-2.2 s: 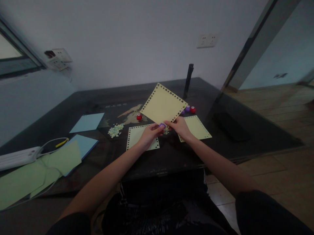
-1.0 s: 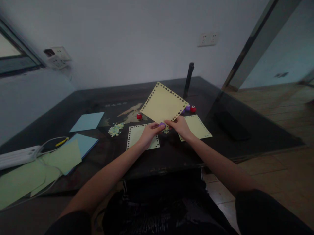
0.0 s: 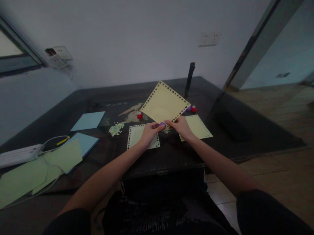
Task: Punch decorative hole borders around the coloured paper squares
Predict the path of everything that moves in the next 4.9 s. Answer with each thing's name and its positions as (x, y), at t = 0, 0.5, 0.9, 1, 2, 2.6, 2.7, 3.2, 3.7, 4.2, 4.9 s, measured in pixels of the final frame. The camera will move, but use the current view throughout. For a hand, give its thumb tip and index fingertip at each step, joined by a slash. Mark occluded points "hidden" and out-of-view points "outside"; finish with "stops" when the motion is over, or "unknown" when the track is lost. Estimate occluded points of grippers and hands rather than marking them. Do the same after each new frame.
yellow paper square with punched border: (165, 103) (164, 104) (166, 103) (166, 103) (171, 100) (182, 90) (191, 88) (205, 103) (200, 109) (197, 116) (194, 125)
purple craft punch: (162, 125) (162, 125) (163, 125) (163, 125) (162, 128) (160, 119) (159, 117) (167, 110) (167, 107) (168, 107) (167, 109)
left hand: (166, 126)/(165, 126) (166, 126)/(165, 126) (167, 127)/(167, 127) (167, 127)/(167, 127) (162, 132)/(166, 126) (162, 119)/(163, 116) (163, 119)/(163, 114) (169, 112)/(169, 110) (168, 108)/(167, 107) (168, 110)/(168, 107) (183, 140)/(184, 132)
right hand: (165, 121)/(168, 124) (165, 122)/(168, 124) (166, 121)/(169, 123) (166, 120)/(169, 122) (170, 116)/(171, 119) (182, 107)/(181, 108) (191, 104)/(190, 105) (206, 114)/(206, 112) (205, 114)/(203, 114) (204, 119)/(204, 117) (201, 126)/(202, 122)

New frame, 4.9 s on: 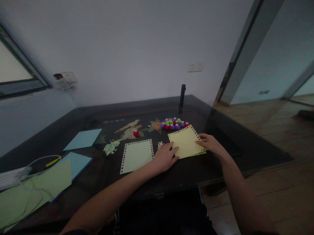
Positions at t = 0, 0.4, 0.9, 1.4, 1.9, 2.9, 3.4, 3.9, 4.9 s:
pale green paper square with punched border: (138, 156) (138, 156) (138, 156) (138, 156) (138, 156) (135, 154) (133, 144) (140, 139) (133, 130)
red craft punch: (136, 133) (136, 133) (136, 133) (136, 133) (136, 133) (139, 127) (163, 132) (163, 133) (161, 136)
left hand: (178, 157)/(179, 148) (178, 158)/(178, 148) (180, 160)/(178, 148) (179, 159)/(178, 148) (151, 146)/(153, 141) (130, 149)/(130, 144) (128, 137)/(129, 134) (138, 142)/(139, 143) (144, 144)/(142, 136)
right hand: (195, 142)/(195, 138) (195, 143)/(195, 138) (198, 140)/(199, 138) (197, 142)/(198, 140) (190, 130)/(190, 130) (136, 130)/(138, 128) (159, 135)/(159, 131) (158, 136)/(162, 138) (159, 136)/(160, 134)

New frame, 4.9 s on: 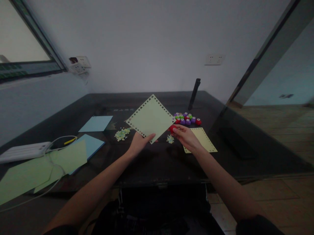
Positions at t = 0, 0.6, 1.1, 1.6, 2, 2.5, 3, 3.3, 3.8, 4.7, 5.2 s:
pale green paper square with punched border: (152, 118) (152, 118) (154, 119) (156, 122) (157, 123) (157, 123) (157, 124) stops
left hand: (156, 135)/(153, 126) (155, 134)/(154, 128) (155, 136)/(155, 131) (155, 136)/(155, 132) (154, 137)/(155, 134) (155, 137)/(155, 135) stops

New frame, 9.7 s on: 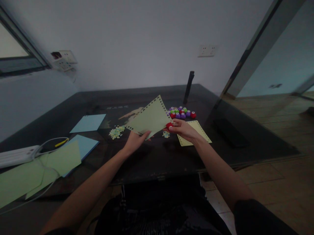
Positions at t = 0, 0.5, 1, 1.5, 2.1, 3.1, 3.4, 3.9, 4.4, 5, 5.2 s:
pale green paper square with punched border: (151, 118) (150, 118) (144, 115) (144, 115) (146, 117) (149, 117) (150, 119) (148, 122) (150, 131) (149, 125) (148, 124)
red craft punch: (169, 126) (169, 126) (169, 127) (180, 114) (191, 109) stops
left hand: (150, 132)/(150, 138) (150, 132)/(150, 135) (148, 129)/(148, 129) (148, 130)/(147, 131) (149, 131)/(148, 133) (152, 133)/(152, 135) (153, 134)/(153, 134) (154, 137)/(153, 139) (155, 129)/(156, 130) (156, 131)/(155, 132) (155, 131)/(155, 132)
right hand: (168, 129)/(168, 124) (169, 128)/(168, 124) (168, 128)/(168, 126) (177, 116)/(177, 110) (187, 109)/(189, 109) (167, 122)/(169, 124) (167, 123)/(170, 125) (165, 120)/(167, 124) (157, 126)/(160, 130) (156, 131)/(158, 131) (156, 131)/(158, 132)

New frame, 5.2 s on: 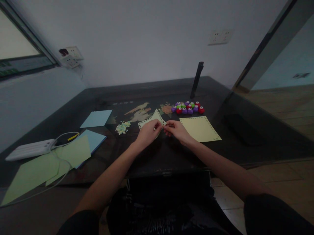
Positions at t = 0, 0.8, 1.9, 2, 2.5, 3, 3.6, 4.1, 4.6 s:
pale green paper square with punched border: (154, 120) (151, 122) (152, 122) (153, 122) (180, 102) (208, 126) (209, 133) (207, 132) (201, 126)
left hand: (161, 127)/(161, 128) (162, 127)/(162, 129) (162, 126)/(162, 129) (161, 125)/(161, 127) (163, 123)/(162, 125) (171, 129)/(170, 129) (168, 122)/(169, 125) (162, 114)/(162, 110) (170, 129)/(174, 125)
right hand: (162, 127)/(164, 128) (162, 127)/(165, 128) (164, 127)/(167, 128) (164, 127)/(167, 128) (193, 105)/(195, 107) (226, 133)/(227, 134) (228, 138)/(228, 141) (224, 136)/(227, 139) (219, 132)/(221, 133)

